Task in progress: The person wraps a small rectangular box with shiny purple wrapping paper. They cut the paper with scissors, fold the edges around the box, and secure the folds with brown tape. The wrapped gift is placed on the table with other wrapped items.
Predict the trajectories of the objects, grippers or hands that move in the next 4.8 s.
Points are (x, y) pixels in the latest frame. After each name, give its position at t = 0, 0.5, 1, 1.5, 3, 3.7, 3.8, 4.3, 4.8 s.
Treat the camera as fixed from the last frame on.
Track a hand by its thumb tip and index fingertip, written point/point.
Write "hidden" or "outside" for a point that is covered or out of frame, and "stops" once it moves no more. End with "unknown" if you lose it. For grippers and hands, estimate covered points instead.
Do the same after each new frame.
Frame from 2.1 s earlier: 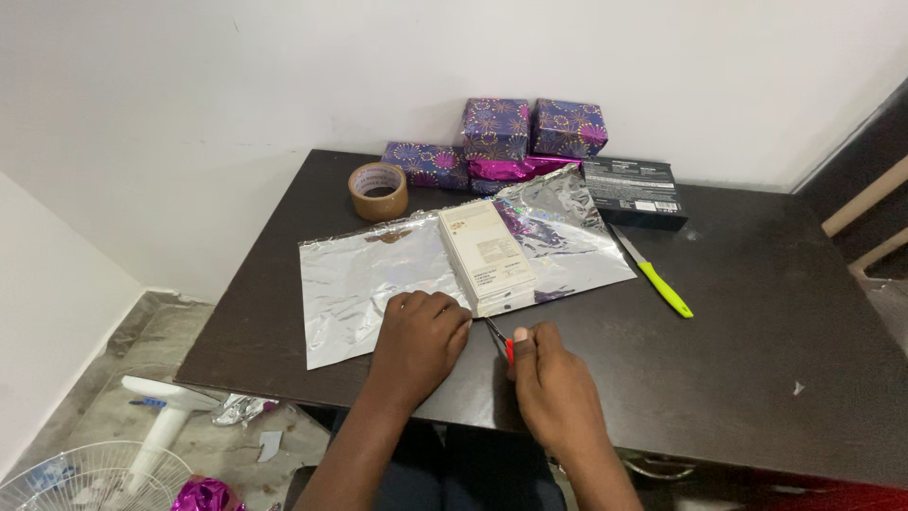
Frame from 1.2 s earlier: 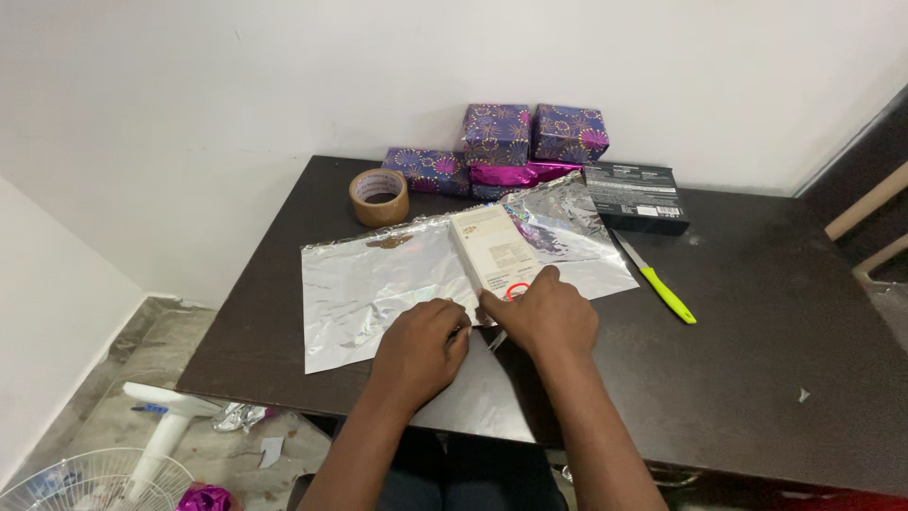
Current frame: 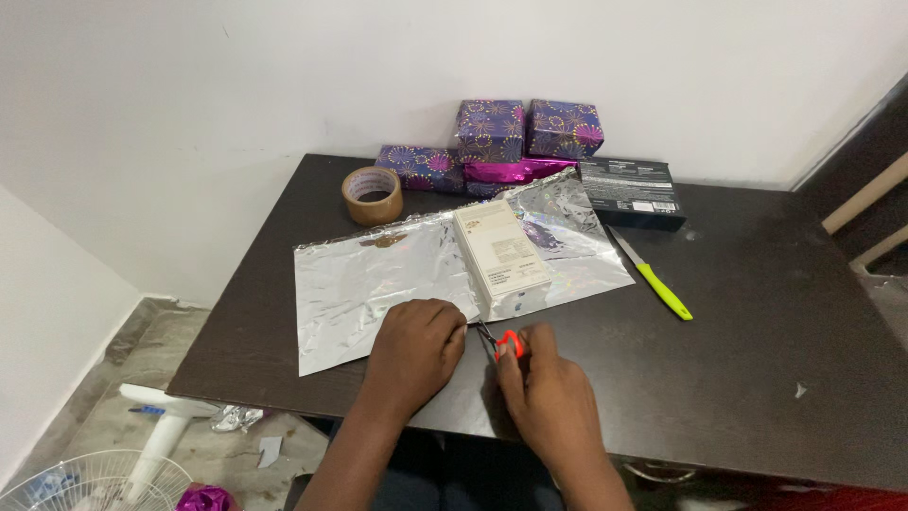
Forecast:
orange-handled scissors: (501, 342) (494, 334) (493, 333) (494, 338) (490, 334) (490, 336) (490, 335) stops
right hand: (503, 352)/(524, 339) (494, 346)/(515, 322) (493, 343)/(512, 332) (492, 347)/(513, 336) (486, 340)/(502, 320) (487, 342)/(505, 338) (488, 341)/(505, 338) (485, 334)/(501, 331) (482, 335)/(500, 331)

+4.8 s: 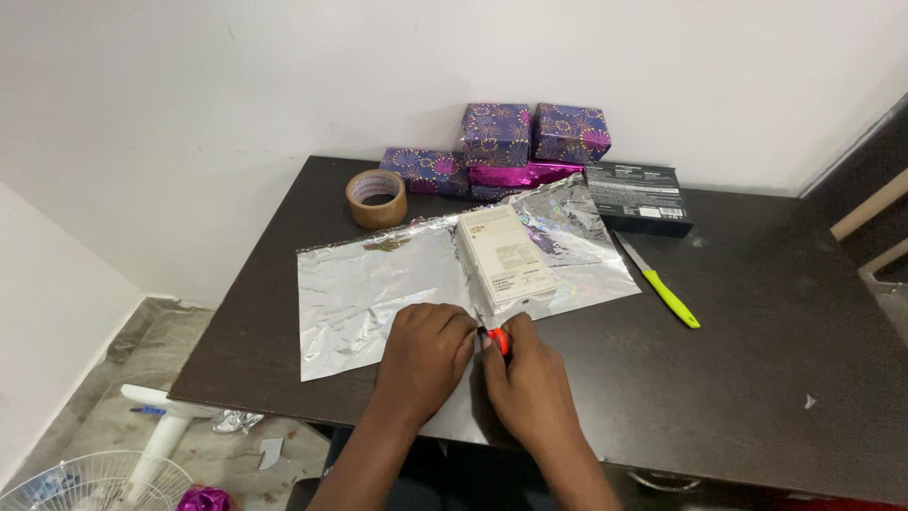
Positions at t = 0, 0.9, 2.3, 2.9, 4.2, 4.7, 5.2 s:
orange-handled scissors: (494, 336) (488, 319) (475, 287) (469, 275) (451, 197) (531, 213) (632, 213)
shiny purple wrapping paper with silver backing: (464, 277) (465, 278) (464, 277) (464, 276) (466, 280) (530, 257) (530, 257)
silver wrapping paper offcut: hidden hidden hidden hidden hidden (347, 301) (305, 276)
left hand: (470, 337)/(473, 326) (472, 335)/(473, 325) (458, 342)/(465, 328) (461, 339)/(462, 333) (475, 338)/(472, 318) (413, 326)/(399, 302) (406, 297)/(402, 278)
right hand: (489, 342)/(506, 338) (483, 323)/(500, 321) (469, 292)/(487, 289) (462, 284)/(478, 278) (447, 206)/(464, 199) (529, 211)/(540, 213) (628, 210)/(639, 216)

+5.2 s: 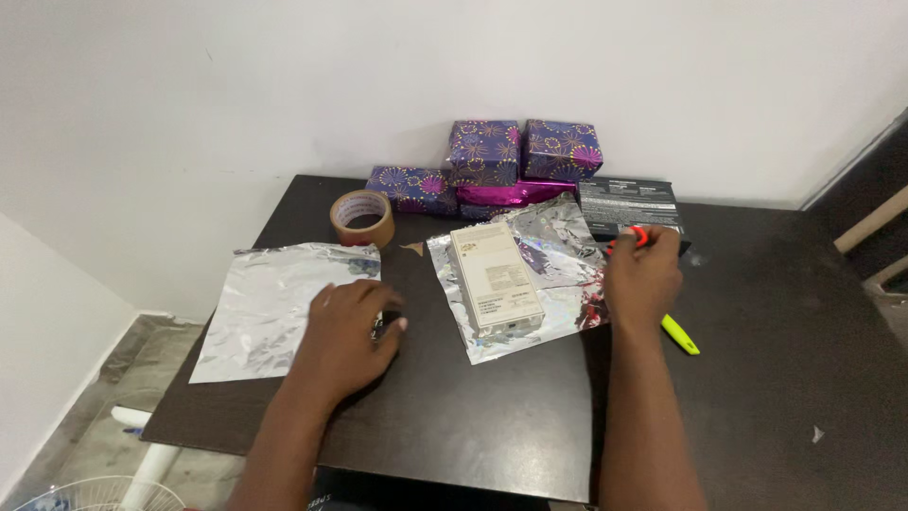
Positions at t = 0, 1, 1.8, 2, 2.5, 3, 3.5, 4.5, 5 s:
orange-handled scissors: (631, 237) (686, 270) stops
shiny purple wrapping paper with silver backing: (525, 278) (513, 282) (512, 296) (514, 296) (518, 296) (507, 301) (505, 303) (504, 309) (504, 292)
left hand: (397, 328)/(393, 308) (470, 342)/(467, 327) (471, 337)/(462, 337) (477, 337)/(464, 340) (471, 319)/(471, 309) (476, 324)/(463, 323) (485, 338)/(472, 322) (495, 379)/(481, 342) (490, 319)/(483, 313)
right hand: (628, 232)/(640, 237) (561, 259)/(574, 247) (516, 307)/(521, 248) (513, 310)/(522, 247) (522, 300)/(539, 240) (517, 305)/(536, 240) (513, 312)/(528, 245) (514, 298)/(522, 256) (537, 276)/(535, 255)

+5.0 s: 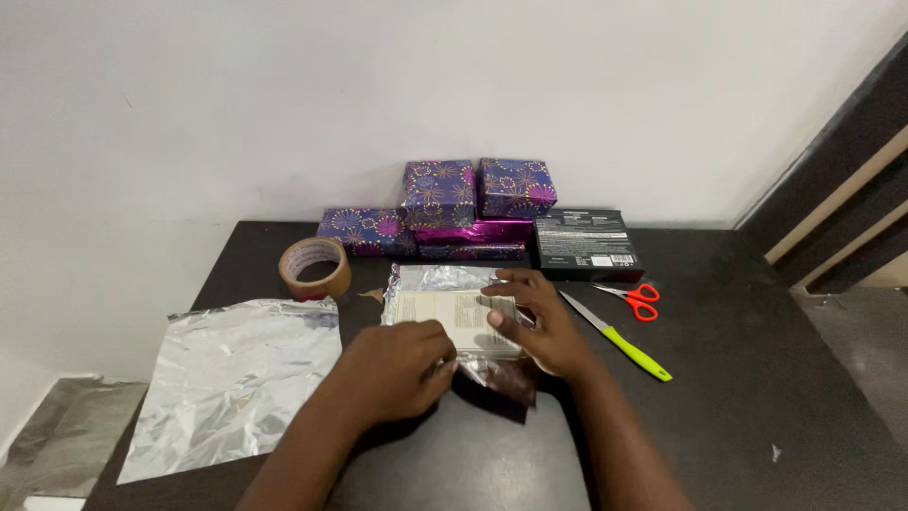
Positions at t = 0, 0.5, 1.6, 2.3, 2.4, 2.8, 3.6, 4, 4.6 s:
shiny purple wrapping paper with silver backing: (461, 339) (460, 321) (453, 319) (457, 330) (457, 335) stops
left hand: (449, 372)/(441, 365) (440, 307)/(432, 294) (383, 327)/(370, 339) (416, 309)/(410, 291) (417, 316)/(410, 302) (408, 295)/(405, 275) (409, 310)/(405, 301) (412, 340)/(405, 324) (413, 335)/(401, 330)
right hand: (493, 321)/(490, 297) (491, 341)/(502, 327) (500, 306)/(513, 308) (498, 316)/(517, 310) (498, 322)/(515, 318) (500, 319)/(510, 315) (496, 313)/(508, 277) (495, 319)/(500, 254) (506, 306)/(509, 294)

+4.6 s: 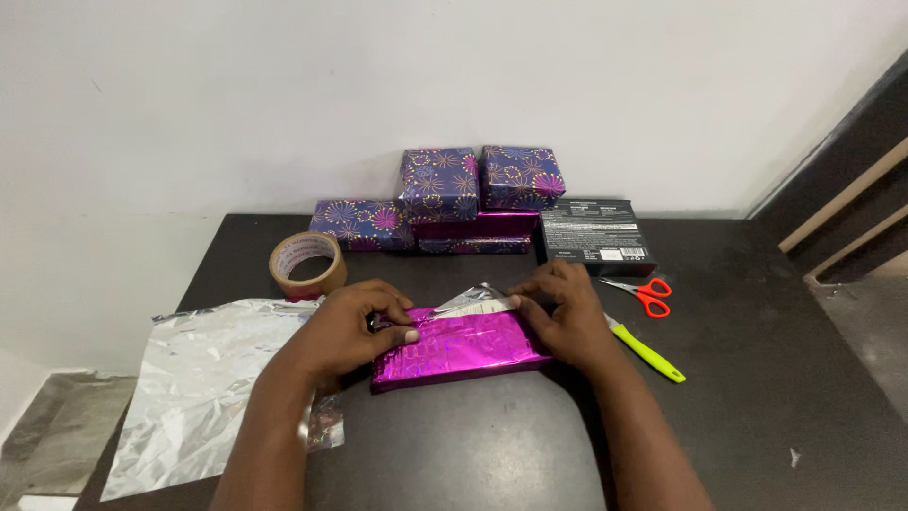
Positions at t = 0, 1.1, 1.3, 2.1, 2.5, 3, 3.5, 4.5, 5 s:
shiny purple wrapping paper with silver backing: (460, 341) (460, 343) (458, 343) (466, 335) (470, 335) (481, 336) (477, 326) (458, 333) (460, 336)
left hand: (417, 336)/(404, 330) (417, 335)/(406, 328) (415, 332)/(404, 324) (412, 321)/(405, 312) (398, 313)/(412, 275) (408, 324)/(422, 310) (406, 329)/(423, 307) (410, 380)/(417, 355) (413, 387)/(420, 370)
right hand: (514, 304)/(517, 291) (490, 383)/(491, 301) (478, 393)/(472, 319) (494, 379)/(488, 313) (499, 377)/(491, 311) (519, 368)/(497, 306) (504, 348)/(488, 299) (459, 341)/(453, 305) (462, 346)/(459, 285)

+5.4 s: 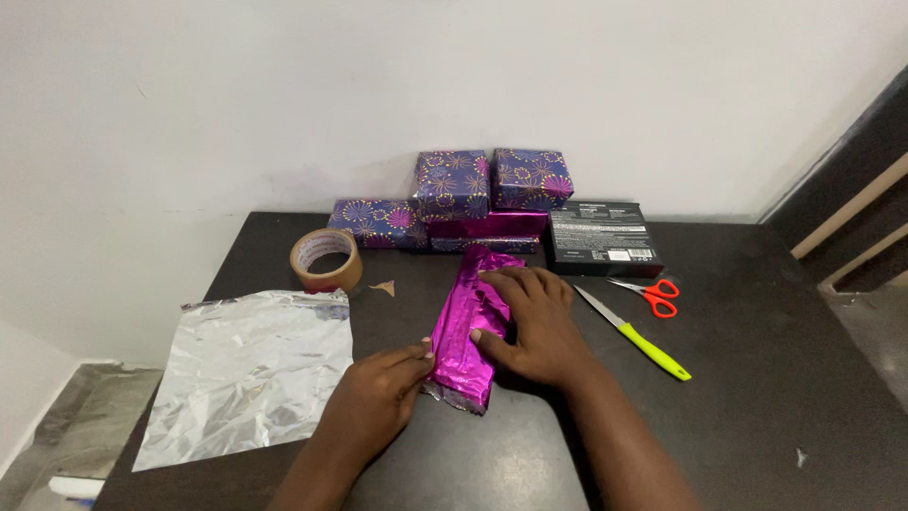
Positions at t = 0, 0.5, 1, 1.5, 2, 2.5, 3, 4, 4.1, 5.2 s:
shiny purple wrapping paper with silver backing: (472, 328) (475, 328) (476, 326) (477, 326) (476, 326) (478, 326) (479, 327) (485, 337) (485, 336) (499, 334)
left hand: (425, 377)/(433, 362) (427, 379)/(432, 362) (422, 382)/(426, 355) (429, 390)/(432, 372) (433, 342)/(431, 330) (457, 319)/(459, 297) (460, 321)/(463, 300) (469, 345)/(474, 328) (466, 341)/(469, 327) (476, 333)/(461, 309)
right hand: (475, 338)/(484, 274) (478, 337)/(473, 286) (479, 334)/(469, 303) (480, 334)/(471, 303) (482, 335)/(471, 303) (486, 338)/(472, 304) (484, 334)/(488, 306) (490, 347)/(484, 318) (488, 349)/(486, 318) (511, 343)/(512, 305)

